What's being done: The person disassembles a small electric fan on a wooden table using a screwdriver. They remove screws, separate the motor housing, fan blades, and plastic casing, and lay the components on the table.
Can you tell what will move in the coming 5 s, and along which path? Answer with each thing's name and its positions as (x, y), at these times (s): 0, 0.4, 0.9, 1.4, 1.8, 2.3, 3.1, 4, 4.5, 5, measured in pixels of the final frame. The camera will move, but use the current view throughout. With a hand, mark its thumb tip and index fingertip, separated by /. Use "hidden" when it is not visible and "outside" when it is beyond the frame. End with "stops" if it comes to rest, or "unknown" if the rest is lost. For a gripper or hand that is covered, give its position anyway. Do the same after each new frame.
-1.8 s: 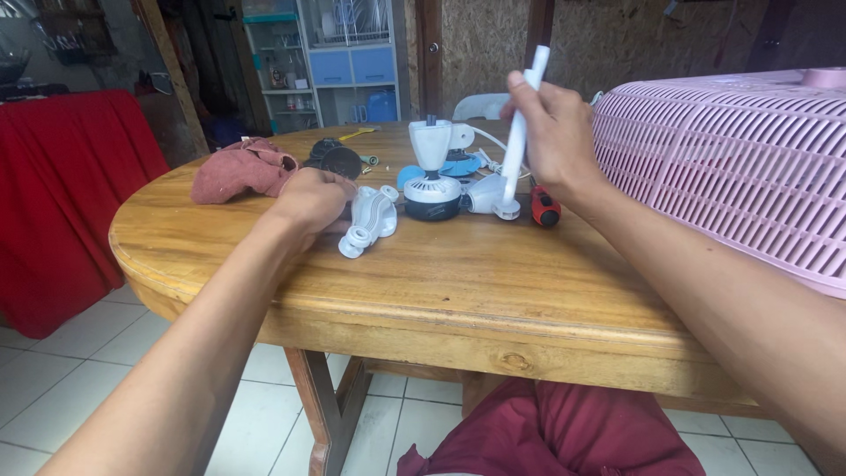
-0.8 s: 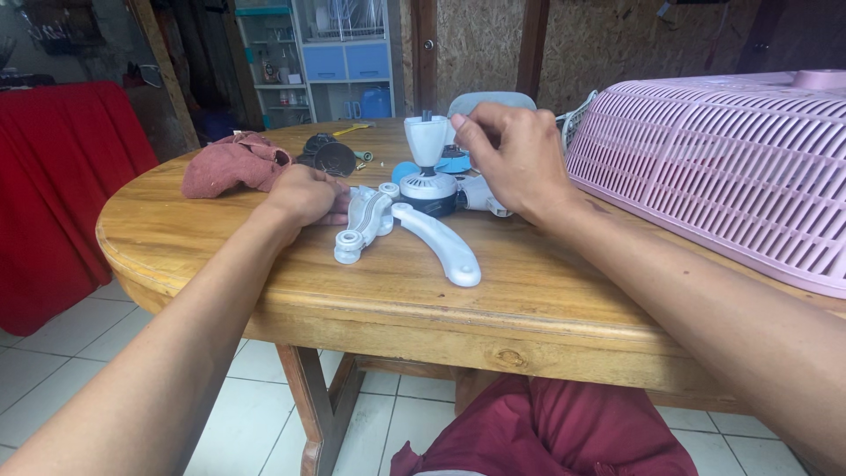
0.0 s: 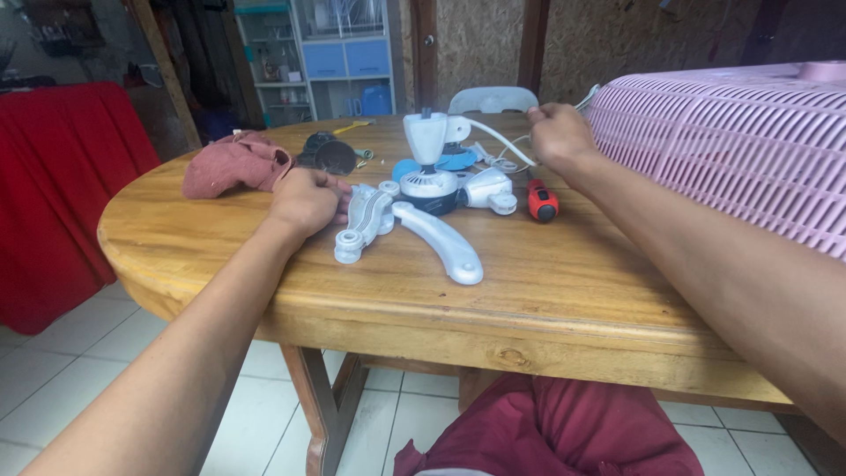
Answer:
large white fan clamp: (587, 100) (587, 100) (587, 100) (580, 98) (580, 98) (570, 96) (445, 74) (406, 113) stops
small pale green cylinder: hidden hidden (366, 142) (366, 142) (364, 147) (370, 137) (373, 128) (379, 124) (366, 136) (347, 163)
left hand: (339, 189)/(349, 191) (327, 177)/(334, 175) (348, 141)/(350, 140) (352, 150)/(359, 144) (362, 156)/(370, 146) (365, 146)/(360, 137) (381, 142)/(377, 141) (384, 133)/(375, 122) (364, 147)/(364, 133) (349, 167)/(344, 158)
right hand: (533, 107)/(537, 115) (517, 122)/(525, 128) (524, 111)/(530, 117) (515, 128)/(536, 131) (524, 140)/(546, 133) (537, 127)/(558, 96) (471, 81)/(482, 62) (447, 113)/(454, 104) (484, 93)/(483, 105) (486, 116)/(487, 125)

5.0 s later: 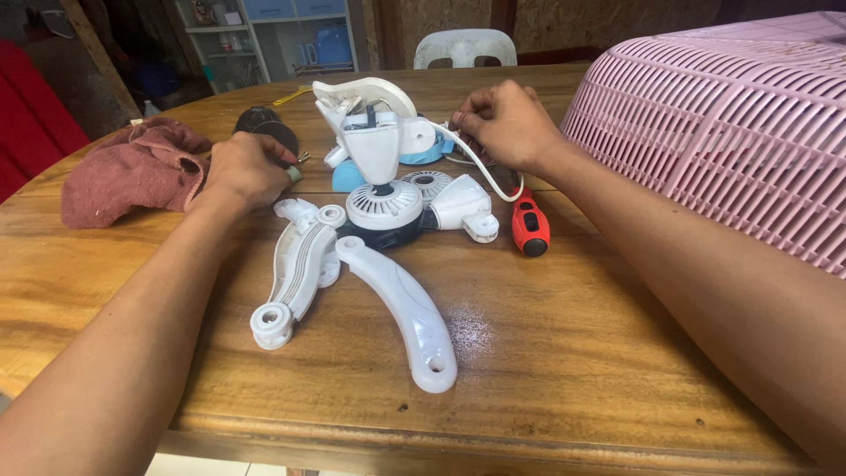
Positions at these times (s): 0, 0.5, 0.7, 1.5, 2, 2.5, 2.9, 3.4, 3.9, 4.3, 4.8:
small pale green cylinder: (293, 173) (294, 176) (293, 177) (304, 181) (316, 200) (315, 215) hidden hidden hidden hidden hidden
round white vented motor cover: (424, 182) (424, 182) (424, 182) (424, 182) (424, 182) (445, 189) (461, 194) (481, 200) (485, 199) (479, 138) (494, 156)
left hand: (297, 178)/(291, 166) (295, 178)/(289, 168) (293, 181)/(286, 168) (307, 180)/(300, 172) (296, 196)/(305, 183) (321, 193)/(332, 174) (395, 210)/(392, 188) (389, 210)/(389, 178) (381, 205)/(379, 173) (387, 211)/(386, 190) (383, 202)/(375, 197)
right hand: (460, 119)/(461, 128) (461, 133)/(455, 144) (461, 143)/(455, 151) (471, 189)/(486, 173) (489, 154)/(486, 182) (480, 167)/(472, 169) (469, 190)/(440, 190) (455, 190)/(471, 170) (489, 231)/(458, 183) (479, 162)/(504, 136) (502, 160)/(515, 136)

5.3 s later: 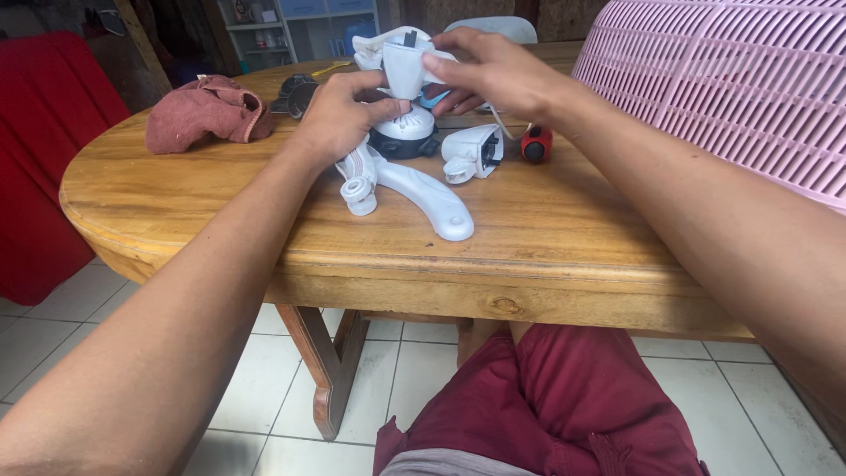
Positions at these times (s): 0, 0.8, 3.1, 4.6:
black and white fan motor with cord: (404, 110) (429, 113) outside (314, 99)
left hand: (406, 110)/(404, 92) (377, 93)/(373, 90) outside (282, 54)/(318, 49)
right hand: (426, 61)/(437, 42) (431, 73)/(454, 45) (445, 108)/(443, 82) (391, 24)/(414, 8)

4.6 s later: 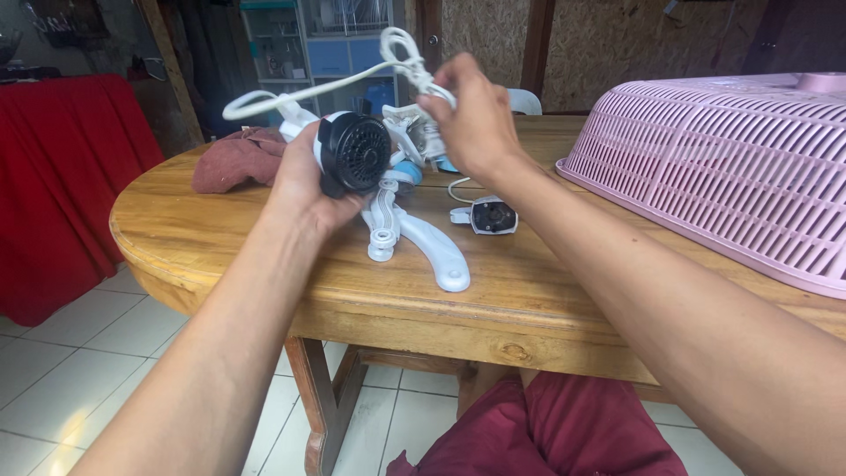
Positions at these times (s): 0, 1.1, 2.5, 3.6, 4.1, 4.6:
black and white fan motor with cord: (344, 152) (269, 143) (261, 179) (236, 191) (244, 192) (232, 198)
large white fan clamp: (407, 132) (407, 132) (420, 124) (457, 125) (511, 121) (500, 125)
blue motor housing with wire: (423, 168) (423, 168) (412, 165) (442, 172) (488, 174) (504, 174)
left hand: (326, 116)/(357, 113) (227, 124)/(275, 120) (234, 176)/(206, 185) (216, 189)/(216, 183) stops
right hand: (423, 100)/(443, 88) (426, 186)/(427, 179) (431, 172)/(410, 137) (438, 183)/(426, 163) (457, 144)/(460, 135) (395, 179)/(363, 179)

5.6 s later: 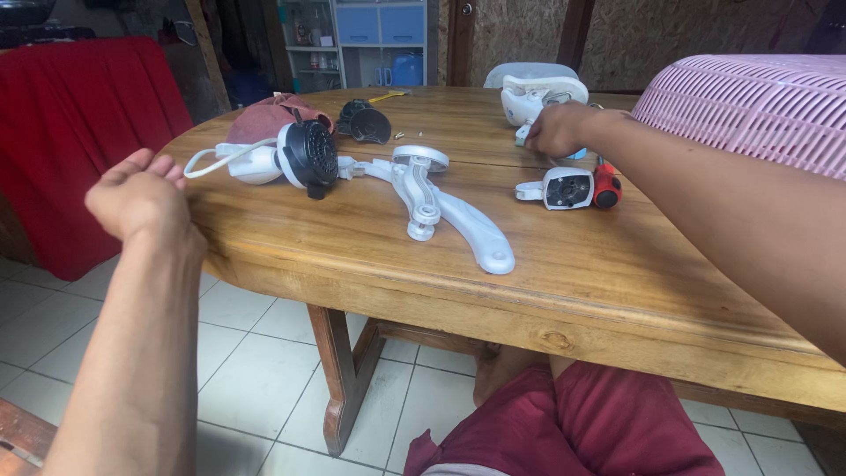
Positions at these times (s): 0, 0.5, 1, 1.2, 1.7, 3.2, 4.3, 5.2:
round white vented motor cover: (420, 156) (420, 156) (420, 156) (420, 156) (420, 156) (420, 156) (420, 156) (464, 163)
blue motor housing with wire: (576, 153) (580, 125) stops
left hand: (144, 169)/(142, 148) (326, 112)/(346, 98) (389, 128)/(400, 116) (403, 133)/(405, 122) (409, 154)/(404, 141) (441, 163)/(465, 152) (356, 155)/(367, 143) (374, 216)/(353, 194)
right hand: (532, 145)/(529, 141) (481, 142)/(480, 135) (487, 153)/(485, 146) (490, 156)/(488, 150) (493, 158)/(492, 153) (493, 161)/(495, 156) (449, 177)/(430, 161) (452, 199)/(450, 138)

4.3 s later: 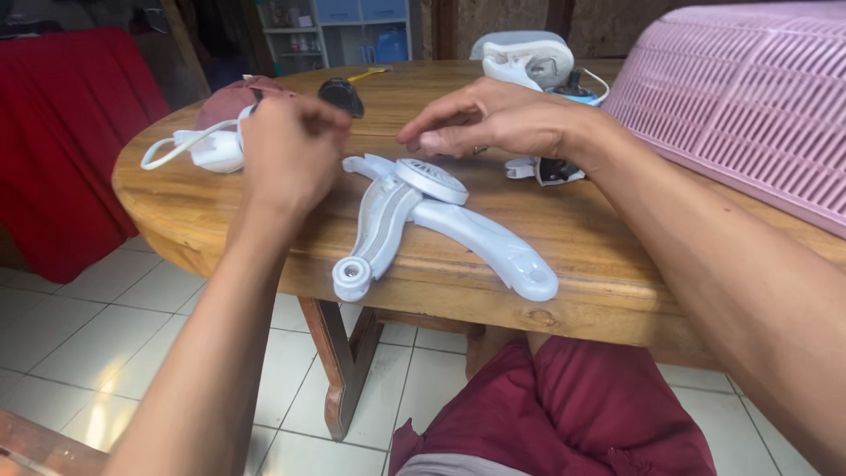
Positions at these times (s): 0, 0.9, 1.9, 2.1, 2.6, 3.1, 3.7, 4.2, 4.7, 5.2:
white ribbed hinged fan arm: (379, 226) (379, 226) (379, 226) (379, 226) (379, 226) (379, 226) (379, 226) (379, 226) (379, 226) outside
round white vented motor cover: (431, 180) (445, 140) (436, 164) (436, 164) (436, 164) (436, 164) (436, 164) hidden hidden hidden
left hand: (327, 137)/(339, 125) (345, 200)/(321, 179) (306, 261)/(294, 224) (246, 312)/(236, 277) (267, 457)/(273, 436) outside outside outside outside outside
right hand: (424, 154)/(406, 139) (430, 178)/(427, 114) (409, 155)/(408, 112) (354, 146)/(350, 106) (172, 389)/(137, 349) (256, 437)/(242, 415) (307, 457)/(298, 439) (332, 450)/(325, 432) (359, 447)/(350, 432) (360, 451)/(356, 439)

